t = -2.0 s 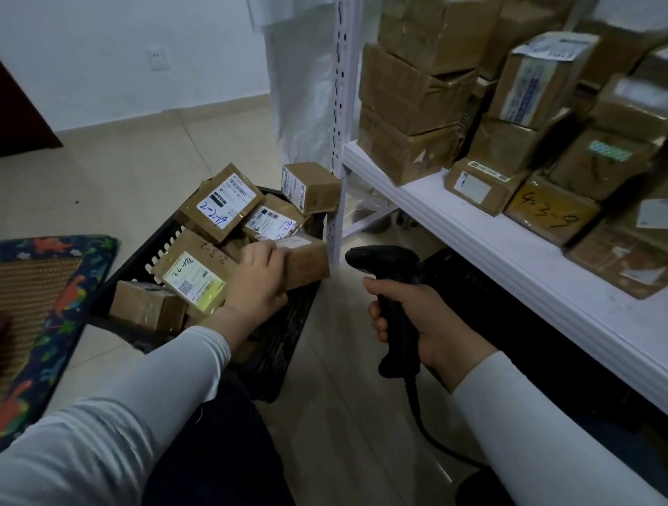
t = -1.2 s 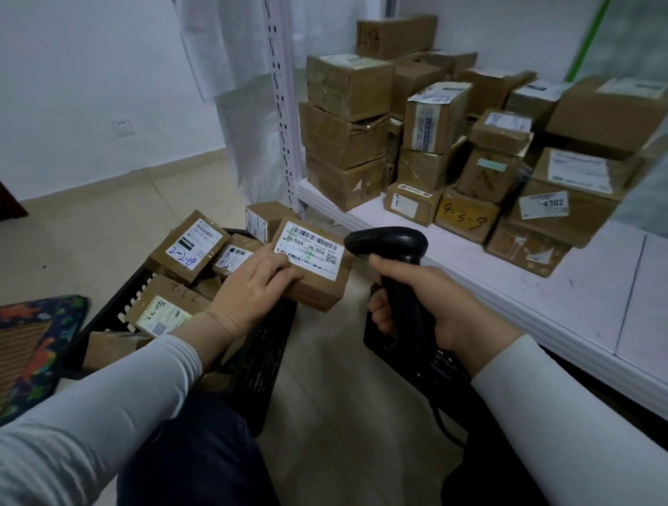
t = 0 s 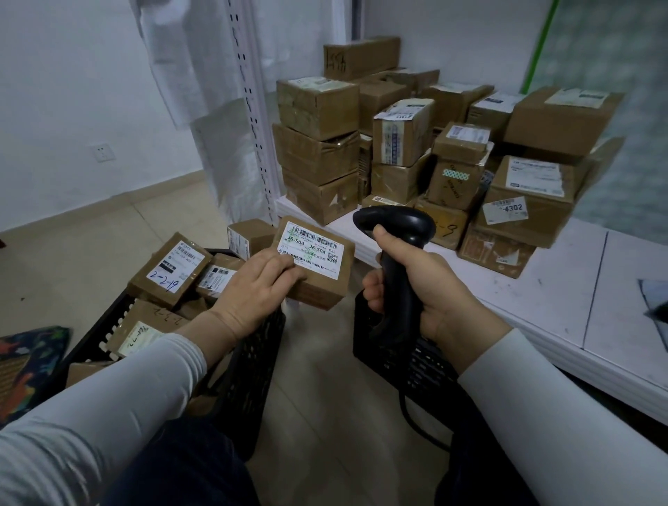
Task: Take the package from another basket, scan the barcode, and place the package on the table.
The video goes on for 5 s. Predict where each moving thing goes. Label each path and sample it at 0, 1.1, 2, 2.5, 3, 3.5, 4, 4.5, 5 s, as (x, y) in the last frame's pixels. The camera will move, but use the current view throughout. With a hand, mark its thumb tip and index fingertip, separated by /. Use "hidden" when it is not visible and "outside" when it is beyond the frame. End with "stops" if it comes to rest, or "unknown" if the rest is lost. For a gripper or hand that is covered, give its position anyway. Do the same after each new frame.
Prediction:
black handheld barcode scanner: (400, 263) (634, 126) (621, 163) (402, 259) (254, 281) (226, 284) (237, 281) (252, 276) (388, 261)
small cardboard box with green-marked label: (313, 261) (522, 59) (507, 76) stops
cardboard box marked 2-2-19: (171, 269) (171, 269) (171, 269) (171, 269) (171, 269) (169, 263) (171, 259) (192, 244) (312, 237)
left hand: (286, 271)/(298, 262) (511, 70)/(520, 27) (505, 72)/(496, 61) (330, 238)/(327, 229) (171, 293)/(159, 292) (154, 267)/(141, 281) (152, 260)/(131, 279) (190, 284)/(187, 281) (305, 287)/(299, 277)
right hand: (370, 227)/(368, 259) (623, 84)/(593, 110) (583, 128)/(571, 159) (366, 241)/(373, 260) (227, 269)/(232, 282) (205, 277)/(208, 287) (215, 273)/(222, 285) (223, 269)/(227, 281) (351, 270)/(354, 279)

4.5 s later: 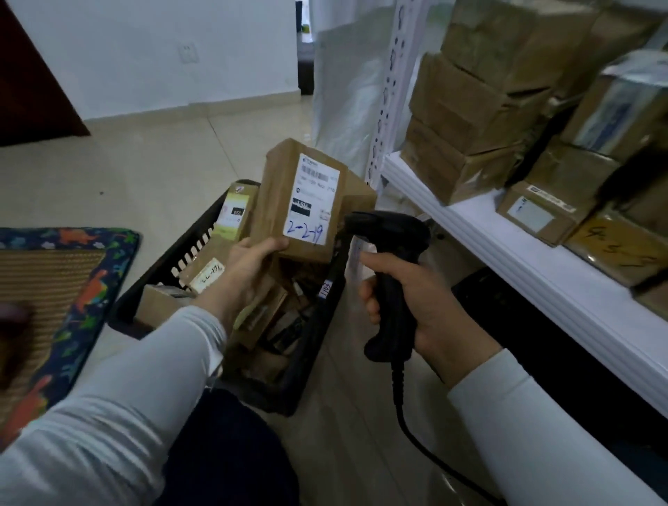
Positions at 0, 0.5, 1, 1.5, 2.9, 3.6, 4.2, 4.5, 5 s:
black handheld barcode scanner: (392, 276) outside outside outside outside outside (621, 380) (489, 347) (509, 376)
cardboard box marked 2-2-19: (303, 200) (456, 227) (565, 244) (663, 318) outside outside outside stops
black plastic basket with small white tag: (235, 303) (235, 303) (235, 303) (235, 303) (235, 303) (235, 303) (235, 303) (248, 304) (261, 317)
left hand: (287, 245)/(281, 239) (450, 304)/(431, 280) (561, 336)/(535, 304) (665, 410)/(640, 379) outside outside (376, 359)/(355, 329) (296, 404)/(287, 388) (334, 402)/(327, 391)
right hand: (356, 256)/(358, 274) (629, 354)/(652, 383) outside outside outside outside (563, 358)/(583, 383) (447, 337)/(460, 353) (468, 359)/(481, 378)

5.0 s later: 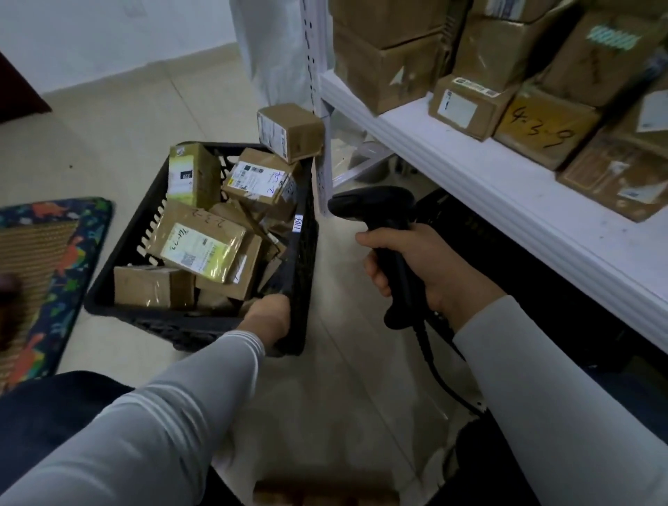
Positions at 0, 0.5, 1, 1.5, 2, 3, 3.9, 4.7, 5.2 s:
black handheld barcode scanner: (390, 245) (474, 248) (398, 185) (338, 153) (343, 167) (662, 245) outside outside outside
cardboard box labeled 55-3-4316: (290, 131) (290, 131) (290, 131) (290, 131) (295, 140) (488, 197) (510, 176) (451, 197) (475, 223)
black plastic basket with small white tag: (209, 250) (270, 278) (295, 281) stops
left hand: (281, 317)/(278, 310) (385, 324)/(383, 310) (313, 198)/(309, 193) (304, 146)/(257, 110) (302, 136)/(251, 105) (548, 130)/(523, 208) (527, 191)/(509, 207) (468, 144)/(441, 137) (548, 163)/(455, 148)
right hand: (354, 236)/(364, 250) (434, 234)/(446, 258) (366, 174)/(372, 193) (316, 145)/(318, 155) (322, 160)/(325, 171) (607, 218)/(608, 239) (615, 237)/(613, 255) (628, 328)/(655, 301) (667, 361)/outside

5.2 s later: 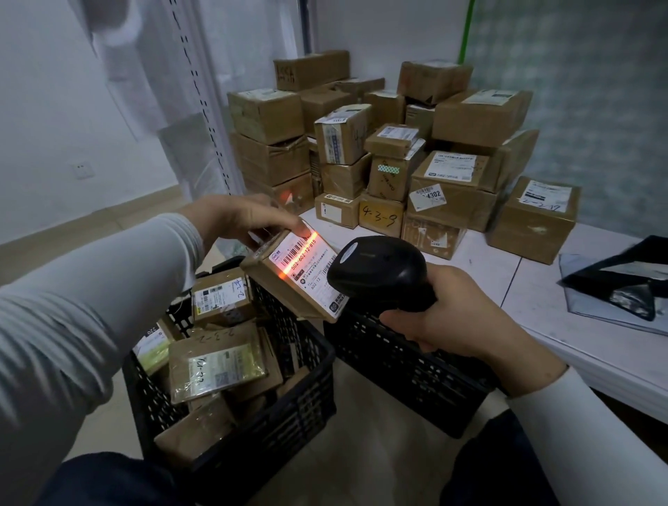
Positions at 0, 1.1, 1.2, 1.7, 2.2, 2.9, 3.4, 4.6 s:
black handheld barcode scanner: (381, 276) (657, 279) outside (655, 218) (549, 220) (278, 307) (259, 327) (288, 280)
cardboard box labeled 55-3-4316: (301, 271) (575, 220) (592, 191) (603, 160) (580, 170) stops
cardboard box marked 2-3-2 with yellow-white label: (216, 362) (216, 362) (216, 362) (216, 362) (216, 362) (216, 362) (219, 361) (237, 261)
left hand: (316, 238)/(303, 237) (528, 188)/(534, 229) (549, 159)/(559, 202) (564, 134)/(568, 159) (482, 168)/(486, 194) (219, 341)/(218, 341) (206, 370)/(194, 370) (226, 310)/(224, 302)
right hand: (382, 311)/(384, 289) (599, 265)/(610, 278) (625, 241)/(637, 254) (616, 206)/(620, 214) (512, 216)/(517, 225) (258, 316)/(265, 325) (238, 336)/(244, 342) (260, 268)/(254, 279)

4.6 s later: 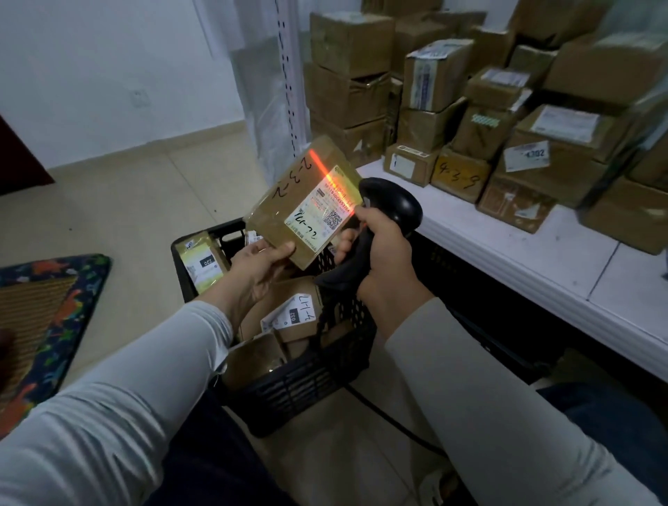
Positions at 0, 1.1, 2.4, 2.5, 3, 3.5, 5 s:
black handheld barcode scanner: (374, 227) (667, 266) (343, 284) (335, 286) (332, 291) (368, 287) (387, 324)
cardboard box marked 2-3-2 with yellow-white label: (307, 202) (508, 243) (569, 253) stops
flat cardboard box marked 2-1-17: (284, 311) (284, 311) (284, 311) (284, 311) (279, 282) (316, 271) (356, 298)
left hand: (293, 250)/(290, 243) (542, 276)/(552, 276) (255, 311)/(258, 315) (252, 306)/(239, 305) (267, 298)/(252, 297) (294, 277)/(289, 278) (337, 307)/(328, 305)
right hand: (348, 210)/(336, 221) (637, 234)/(630, 245) (319, 288)/(324, 294) (312, 289)/(316, 295) (311, 291)/(311, 298) (347, 284)/(349, 287) (366, 326)/(368, 328)

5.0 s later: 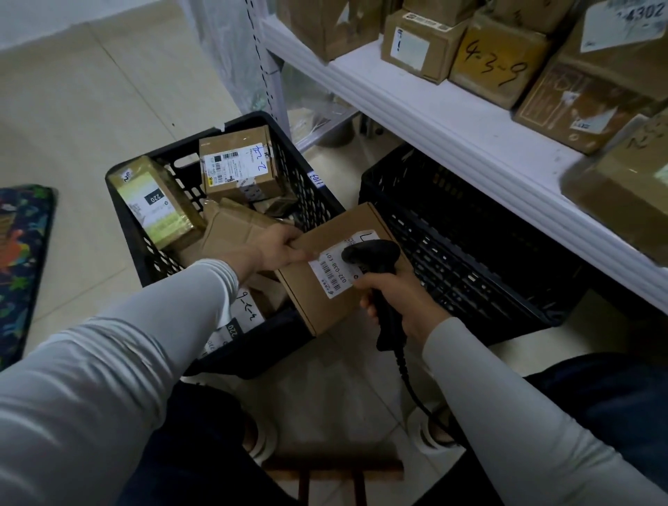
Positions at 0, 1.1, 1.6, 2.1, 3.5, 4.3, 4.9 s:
black handheld barcode scanner: (380, 282) (406, 303) (470, 285) outside outside (295, 244) (300, 258)
flat cardboard box marked 2-1-17: (336, 266) (323, 278) (382, 288) outside outside hidden hidden
left hand: (318, 256)/(308, 252) (311, 208)/(300, 191) (341, 192)/(326, 178) (659, 156)/(596, 158) (598, 181)/(623, 150) (251, 308)/(245, 292) (266, 286)/(265, 279)
right hand: (353, 284)/(356, 287) (428, 338)/(439, 307) (464, 344)/(485, 314) outside outside (279, 261)/(282, 265) (280, 265)/(284, 268)

